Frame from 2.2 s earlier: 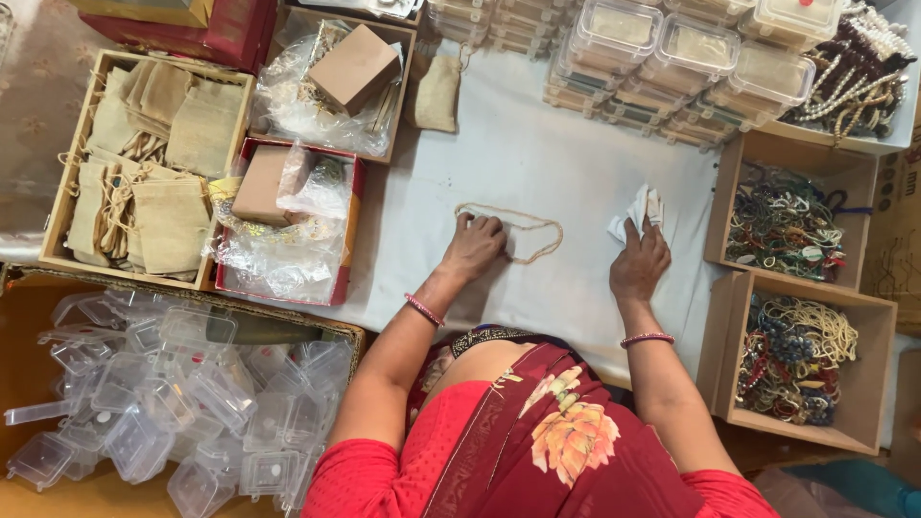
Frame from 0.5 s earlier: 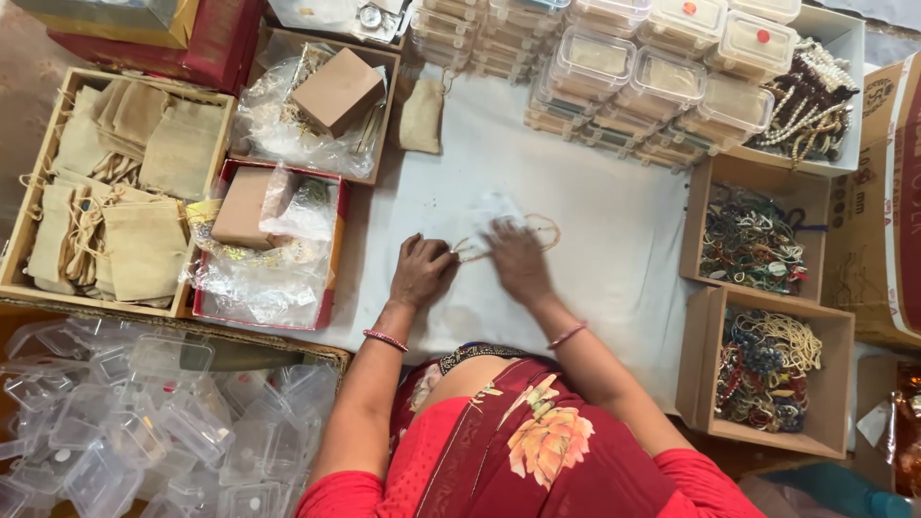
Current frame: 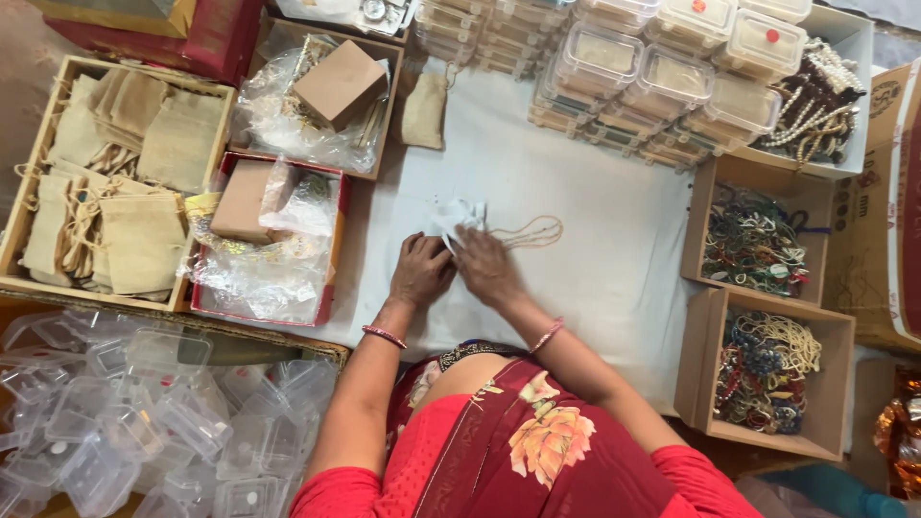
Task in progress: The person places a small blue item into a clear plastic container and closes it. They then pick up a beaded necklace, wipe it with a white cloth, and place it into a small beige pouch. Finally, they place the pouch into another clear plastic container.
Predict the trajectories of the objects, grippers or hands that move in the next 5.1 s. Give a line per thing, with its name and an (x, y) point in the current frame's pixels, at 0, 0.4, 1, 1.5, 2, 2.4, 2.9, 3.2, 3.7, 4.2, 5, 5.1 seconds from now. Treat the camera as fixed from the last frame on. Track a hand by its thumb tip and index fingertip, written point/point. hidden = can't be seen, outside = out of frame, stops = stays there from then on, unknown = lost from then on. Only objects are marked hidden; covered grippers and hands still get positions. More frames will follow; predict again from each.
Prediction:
white wiping cloth: (460, 220) (584, 202) (572, 206) (520, 207) (468, 221) (573, 201) (546, 203) (528, 212) (592, 205) (622, 234) (636, 223) (628, 219)
left hand: (456, 263)/(451, 255) (459, 260)/(454, 253) (456, 261)/(453, 253) (453, 259)/(450, 252) (453, 259)/(450, 251) (453, 258)/(449, 250) (454, 259)/(449, 252) (454, 261)/(451, 252) (454, 260)/(449, 252) (469, 254)/(464, 244) (472, 229)/(473, 236) (473, 231)/(473, 235)
right hand: (462, 254)/(460, 232) (560, 227)/(559, 208) (560, 239)/(558, 215) (511, 247)/(507, 224) (468, 261)/(460, 240) (559, 230)/(558, 207) (544, 244)/(536, 214) (522, 243)/(511, 217) (562, 242)/(581, 210) (490, 264)/(491, 243) (587, 239)/(605, 212) (593, 238)/(604, 216)

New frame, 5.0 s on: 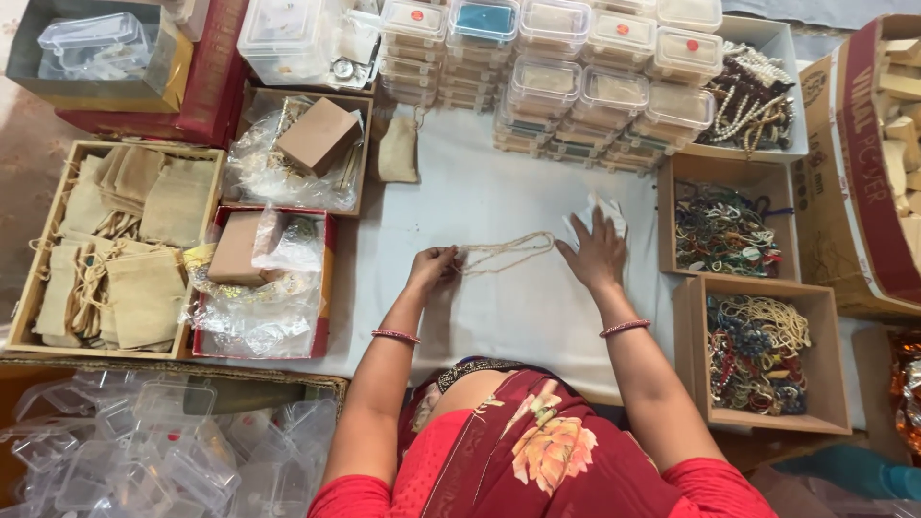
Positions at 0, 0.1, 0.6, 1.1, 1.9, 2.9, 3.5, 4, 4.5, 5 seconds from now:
beige beaded necklace: (504, 253) (504, 250) (480, 255) (518, 246) (516, 242) (489, 241) (483, 245) (513, 241) (479, 249) (490, 243)
white wiping cloth: (602, 220) (597, 220) (498, 225) (468, 227) (472, 223) (550, 208) (524, 208) (464, 223) (514, 209) (555, 210)
left hand: (454, 249)/(457, 256) (455, 250)/(457, 255) (441, 255)/(434, 251) stops
right hand: (561, 243)/(573, 216) (569, 243)/(576, 221) (486, 269)/(482, 244) (466, 262)/(457, 237) (460, 278)/(460, 246) (531, 245)/(540, 215) (507, 255)/(513, 224) (455, 275)/(450, 243) (506, 241)/(501, 220) (530, 254)/(547, 221)

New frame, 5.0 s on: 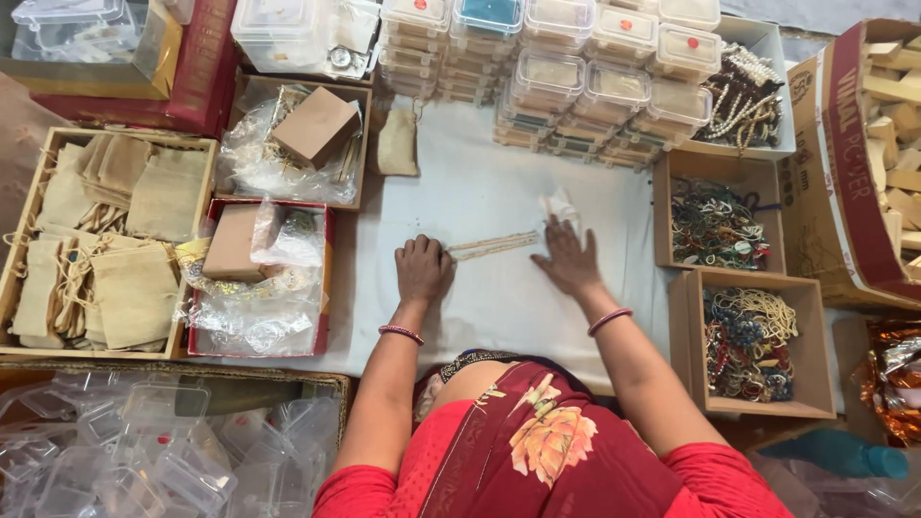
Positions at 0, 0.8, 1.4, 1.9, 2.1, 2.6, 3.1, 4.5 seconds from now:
beige beaded necklace: (494, 245) (475, 242) (476, 236) (493, 240) (474, 244) (484, 270) (477, 242) (473, 257)
white wiping cloth: (558, 213) (583, 225) stops
left hand: (445, 253)/(439, 251) (475, 215)/(485, 220) (478, 227)/(472, 224) (486, 232)/(499, 246) (474, 229)/(487, 233) (482, 255)/(483, 275) (474, 249)/(484, 228) (475, 260)/(468, 257)
right hand: (532, 257)/(548, 224) (493, 251)/(487, 253) (481, 261)/(486, 259) (505, 230)/(494, 243) (478, 259)/(470, 269) (486, 258)/(487, 257) stops

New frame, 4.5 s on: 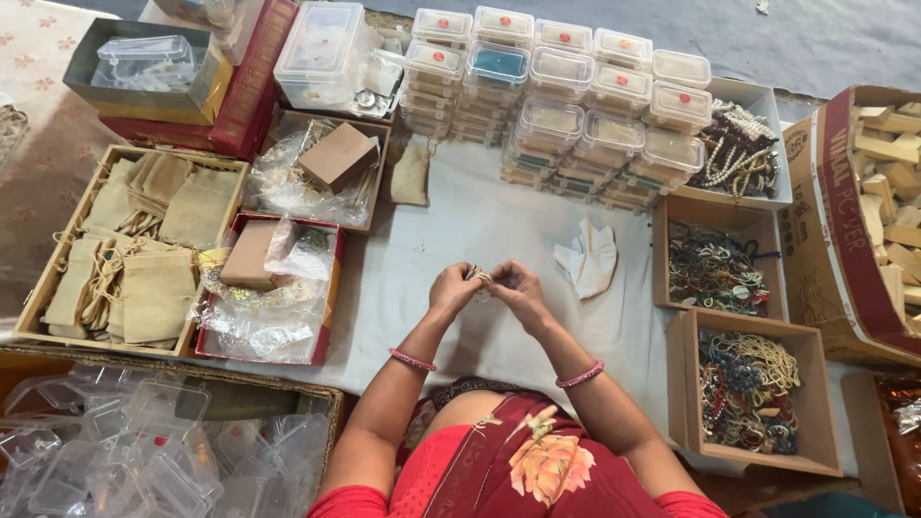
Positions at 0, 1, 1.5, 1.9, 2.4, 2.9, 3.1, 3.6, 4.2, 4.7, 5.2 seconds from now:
beige beaded necklace: (479, 278) (492, 279) (495, 283) (499, 286) (495, 288) (516, 291) (534, 292) (544, 292) (553, 292) (552, 296) (526, 290)
left hand: (481, 282)/(475, 279) (487, 284)/(489, 282) (490, 282)/(492, 280) (495, 284)/(499, 282) (493, 286)/(493, 287) (516, 291)/(516, 290) (530, 291)/(531, 290) (541, 286)/(544, 279) (551, 284)/(551, 285) (555, 297)/(553, 296) (524, 292)/(528, 287)
right hand: (488, 282)/(492, 276) (499, 281)/(498, 269) (504, 280)/(499, 271) (514, 278)/(508, 273) (504, 286)/(498, 278) (529, 289)/(521, 280) (547, 286)/(537, 279) (554, 283)/(544, 281) (568, 290)/(562, 286) (565, 304)/(564, 283) (534, 294)/(536, 276)

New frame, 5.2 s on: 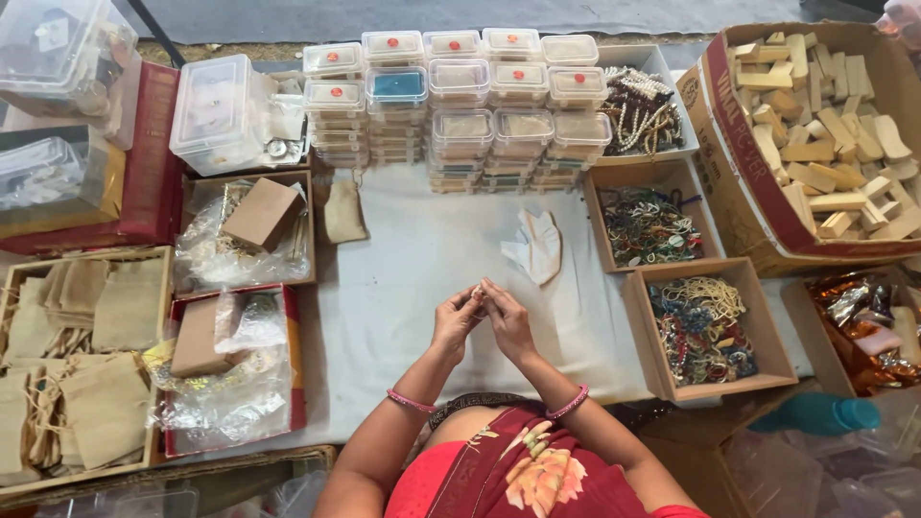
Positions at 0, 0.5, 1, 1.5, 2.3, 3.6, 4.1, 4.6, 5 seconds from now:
beige beaded necklace: (478, 294) (471, 315) (484, 306) (496, 325) (526, 311) (519, 314) (489, 306) (475, 313) (478, 310)
small clear plastic bag: hidden hidden hidden hidden hidden (280, 366) (470, 282) (462, 299) (460, 311)
left hand: (478, 295)/(481, 288) (447, 304)/(444, 288) (221, 348)/(216, 340) (272, 419)/(275, 422) (274, 401)/(271, 387) (268, 362)/(269, 352) (470, 288)/(474, 262) (462, 298)/(454, 273) (460, 302)/(464, 293)
right hand: (486, 298)/(483, 279) (476, 305)/(468, 299) (488, 299)/(484, 294) (499, 318)/(495, 312) (533, 306)/(528, 300) (526, 309)/(520, 302) (499, 295)/(486, 287) (476, 314)/(464, 292) (476, 306)/(472, 302)

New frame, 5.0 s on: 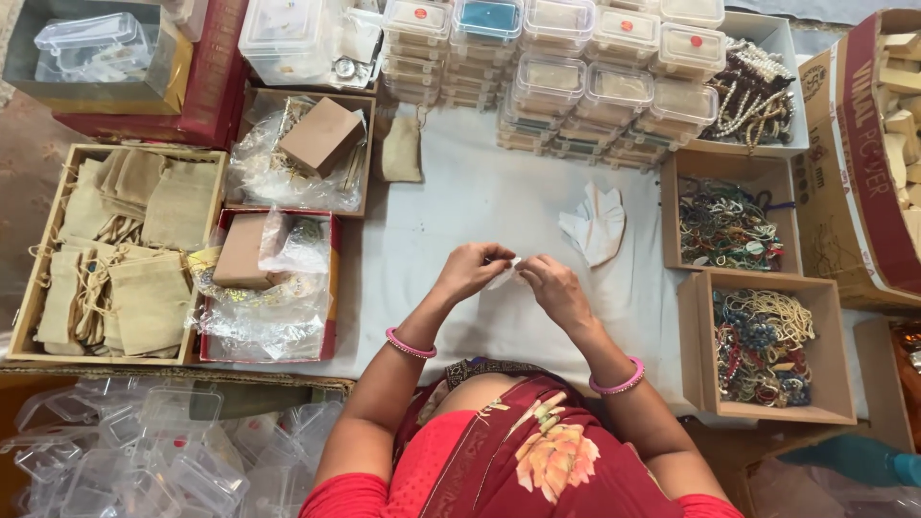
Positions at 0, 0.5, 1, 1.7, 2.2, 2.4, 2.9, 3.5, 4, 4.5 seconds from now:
beige beaded necklace: (524, 275) (517, 292) (522, 284) (530, 270) (520, 257) (508, 263) (504, 257) (507, 264) (509, 259) (515, 258)
left hand: (507, 263)/(512, 254) (515, 258)/(520, 249) (523, 315)/(527, 266) (514, 273)/(500, 248) (517, 265)/(513, 248) (513, 260)/(508, 245) (514, 259)/(507, 243) (514, 263)/(515, 246) (526, 276)/(503, 214) (493, 247)/(491, 236)
right hand: (523, 271)/(520, 265) (516, 286)/(512, 276) (517, 294)/(510, 284) (533, 264)/(530, 254) (513, 256)/(520, 246) (509, 260)/(509, 251) (508, 265)/(519, 252) (515, 266)/(510, 257) (517, 261)/(520, 254) (517, 261)/(523, 251)

